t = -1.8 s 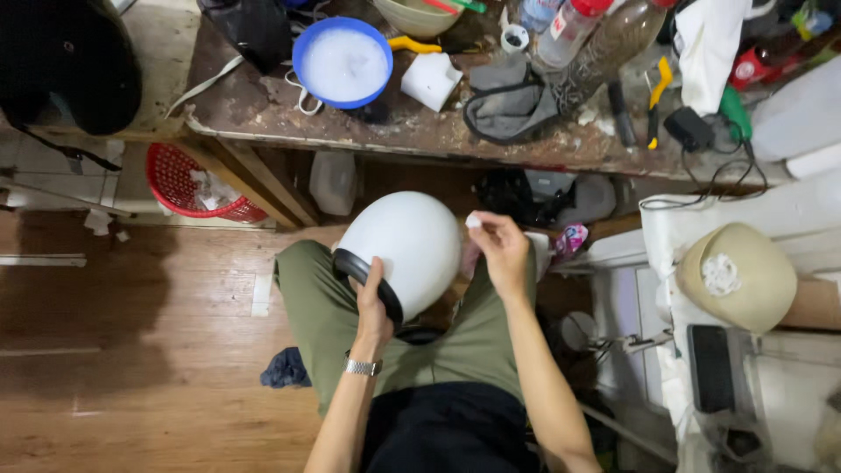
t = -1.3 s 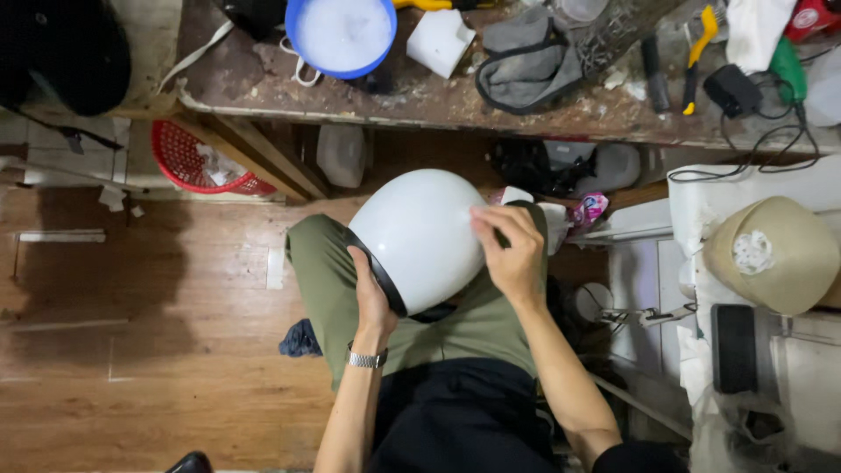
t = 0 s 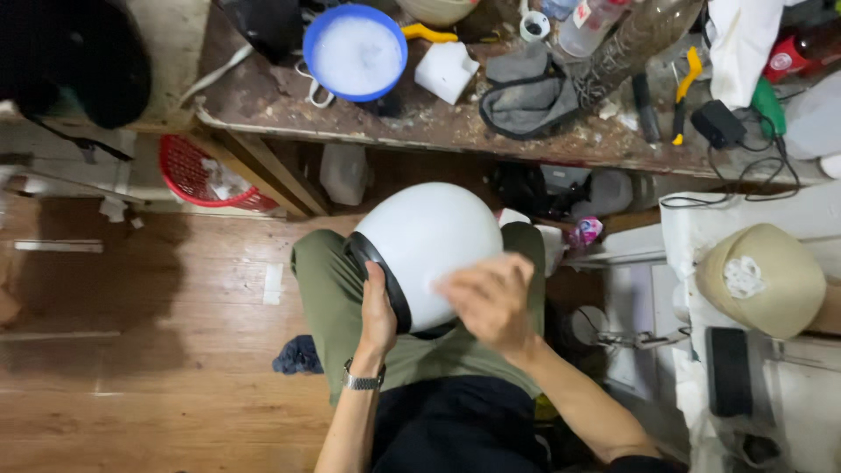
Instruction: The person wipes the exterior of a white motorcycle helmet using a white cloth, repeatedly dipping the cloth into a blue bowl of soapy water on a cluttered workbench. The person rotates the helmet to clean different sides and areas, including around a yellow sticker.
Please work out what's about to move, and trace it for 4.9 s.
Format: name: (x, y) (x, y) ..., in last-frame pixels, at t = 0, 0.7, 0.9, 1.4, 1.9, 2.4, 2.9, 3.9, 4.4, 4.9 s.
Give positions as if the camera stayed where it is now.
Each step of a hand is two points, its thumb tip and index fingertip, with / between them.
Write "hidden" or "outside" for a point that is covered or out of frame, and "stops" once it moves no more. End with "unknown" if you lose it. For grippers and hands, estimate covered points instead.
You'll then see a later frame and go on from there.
white motorcycle helmet: (426, 256) (421, 265) (418, 267) (419, 272) (423, 259) (414, 261) (410, 257) (401, 261) (413, 265) (414, 272)
small white cleaning pad: (438, 286) (444, 288) (424, 299) (441, 244) (431, 298) (464, 228) (445, 274) (446, 250) (416, 321) (422, 319)
left hand: (380, 255)/(405, 250) (376, 268)/(387, 244) (376, 265)/(389, 241) (389, 271)/(404, 251) (344, 270)/(382, 249) (316, 274)/(369, 244) (307, 274)/(359, 244) (317, 270)/(373, 253) (340, 263)/(381, 253) (364, 258)/(387, 245)
right hand: (444, 296)/(447, 301) (454, 295)/(454, 298) (431, 314)/(432, 315) (457, 253)/(450, 254) (442, 307)/(439, 309) (475, 241)/(471, 245) (460, 282)/(457, 284) (461, 263)/(454, 264) (426, 332)/(426, 329) (433, 325)/(439, 326)

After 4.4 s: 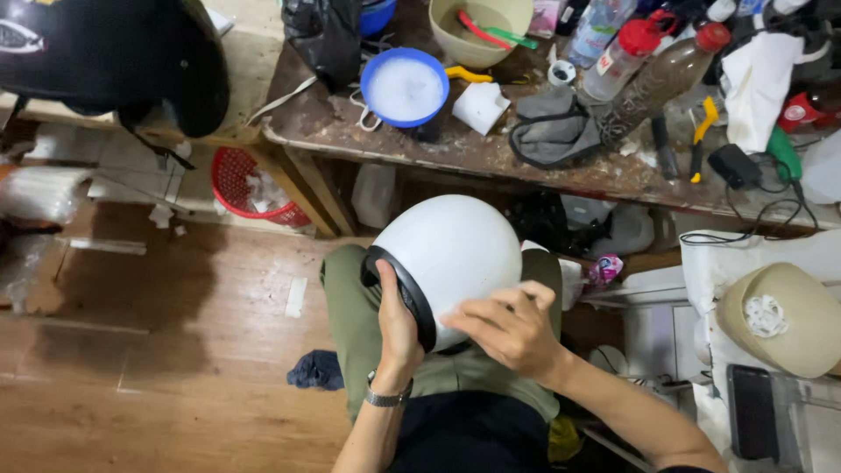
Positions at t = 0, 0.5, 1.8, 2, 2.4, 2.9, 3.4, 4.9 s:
white motorcycle helmet: (444, 272) (445, 278) (463, 292) (458, 283) (455, 277) (457, 273) (454, 271) (475, 302)
small white cleaning pad: (445, 319) (451, 318) (472, 268) (471, 300) (503, 256) (489, 303) (522, 261) (470, 314)
left hand: (381, 263)/(414, 261) (404, 259)/(420, 254) (427, 292)/(431, 328) (427, 274)/(437, 308) (412, 279)/(433, 275) (405, 273)/(408, 276) (404, 279)/(410, 269) (459, 347)/(428, 352)
right hand: (455, 330)/(454, 328) (460, 325)/(466, 327) (480, 277)/(474, 275) (481, 304)/(479, 312) (519, 267)/(513, 268) (498, 310)/(498, 316) (527, 269)/(525, 275) (489, 318)/(472, 321)

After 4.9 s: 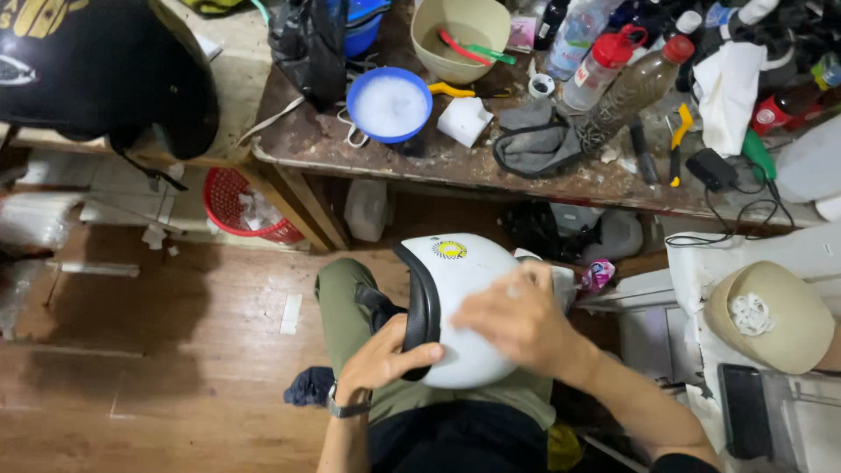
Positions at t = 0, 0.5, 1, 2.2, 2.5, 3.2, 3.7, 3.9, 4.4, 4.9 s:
white motorcycle helmet: (460, 310) (464, 315) (456, 300) (462, 286) (464, 289) (467, 293) (458, 286) (459, 289) (455, 293) (456, 296)
small white cleaning pad: (453, 322) (449, 329) (488, 262) (499, 261) (490, 262) (454, 269) (455, 316) (469, 284) (472, 287) (473, 279)
left hand: (445, 356)/(416, 362) (453, 365)/(423, 365) (438, 346)/(431, 351) (465, 369)/(441, 363) (466, 373)/(446, 361) (469, 381)/(446, 370) (462, 377)/(438, 365) (466, 376)/(443, 361) (460, 377)/(447, 362) (457, 381)/(439, 364)
right hand: (472, 325)/(456, 329) (465, 333)/(457, 334) (499, 272)/(494, 269) (506, 271)/(500, 267) (499, 274)/(493, 275) (460, 278)/(454, 277) (470, 321)/(462, 322) (483, 289)/(469, 294) (481, 296)/(471, 293) (482, 289)/(475, 285)

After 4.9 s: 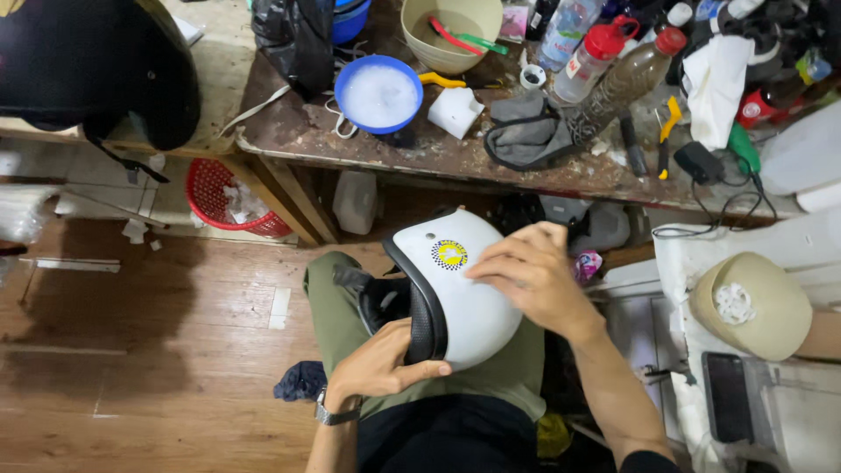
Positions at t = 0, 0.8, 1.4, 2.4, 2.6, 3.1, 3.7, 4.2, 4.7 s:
white motorcycle helmet: (449, 290) (442, 290) (435, 286) (431, 285) (430, 277) (412, 275) (411, 268) (423, 285) (427, 299)
small white cleaning pad: (468, 273) (464, 302) (448, 323) (436, 310) (484, 245) (443, 295) (428, 315) (428, 314) (426, 329)
left hand: (451, 376)/(433, 358) (442, 352)/(409, 354) (377, 294)/(395, 281) (386, 280)/(399, 286) (417, 311)/(411, 282) (413, 339)/(395, 279) (364, 285)/(408, 262) (357, 303)/(425, 264) (373, 294)/(453, 289)
right hand: (476, 283)/(469, 280) (488, 297)/(465, 312) (458, 332)/(449, 329) (443, 316)/(440, 318) (492, 257)/(487, 255) (454, 303)/(448, 303) (438, 322)/(435, 322) (436, 324)/(433, 321) (437, 335)/(436, 332)

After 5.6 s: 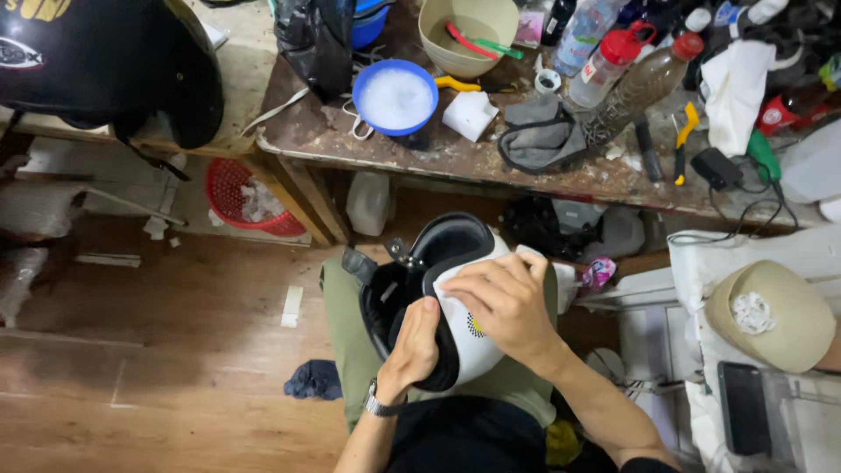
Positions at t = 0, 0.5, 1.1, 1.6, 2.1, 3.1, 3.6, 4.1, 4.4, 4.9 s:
white motorcycle helmet: (440, 300) (445, 301) (435, 278) (434, 292) (422, 293) (355, 305) (359, 306) (378, 283) (383, 277) (381, 275)
small white cleaning pad: (443, 288) (463, 261) (453, 270) (453, 263) (550, 225) (411, 83) (401, 77) (388, 214) (404, 253) (410, 296)
left hand: (424, 306)/(443, 337) (419, 307)/(442, 334) (416, 290)/(442, 292) (415, 306)/(450, 315) (378, 313)/(400, 283) (295, 353)/(333, 311) (321, 341)/(343, 307) (338, 299)/(360, 280) (376, 296)/(377, 278) (352, 302)/(366, 277)
right hand: (449, 293)/(445, 295) (472, 270)/(469, 271) (460, 277)/(456, 280) (459, 271)/(457, 275) (555, 238)/(553, 227) (412, 100)/(410, 87) (402, 82)/(401, 72) (391, 225)/(388, 212) (408, 262)/(409, 258) (418, 303)/(418, 302)

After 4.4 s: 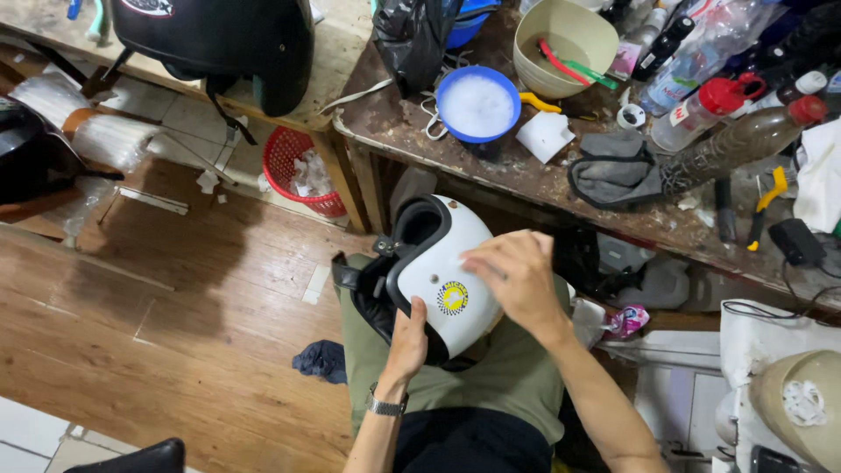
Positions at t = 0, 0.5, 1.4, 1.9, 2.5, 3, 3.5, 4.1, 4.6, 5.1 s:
white motorcycle helmet: (431, 279) (432, 277) (445, 278) (448, 286) (455, 284) (450, 277) (452, 280) (451, 283) (443, 278) (437, 274)
small white cleaning pad: (463, 260) (463, 305) (444, 284) (499, 242) (516, 228) (472, 311) (485, 289) (482, 261) (479, 299) (476, 288)
left hand: (422, 295)/(424, 278) (401, 297)/(414, 275) (422, 319)/(451, 339) (431, 310)/(457, 331) (399, 309)/(437, 322) (370, 294)/(418, 300) (366, 288)/(416, 293) (375, 296)/(425, 292) (364, 292)/(411, 288) (364, 303)/(405, 299)
right hand: (465, 270)/(466, 266) (470, 314)/(469, 312) (452, 294)/(447, 291) (502, 251)/(501, 252) (522, 239)/(525, 240) (480, 322)/(476, 316) (490, 301)/(495, 303) (490, 269)/(487, 268) (490, 310)/(485, 308) (491, 300)/(493, 299)

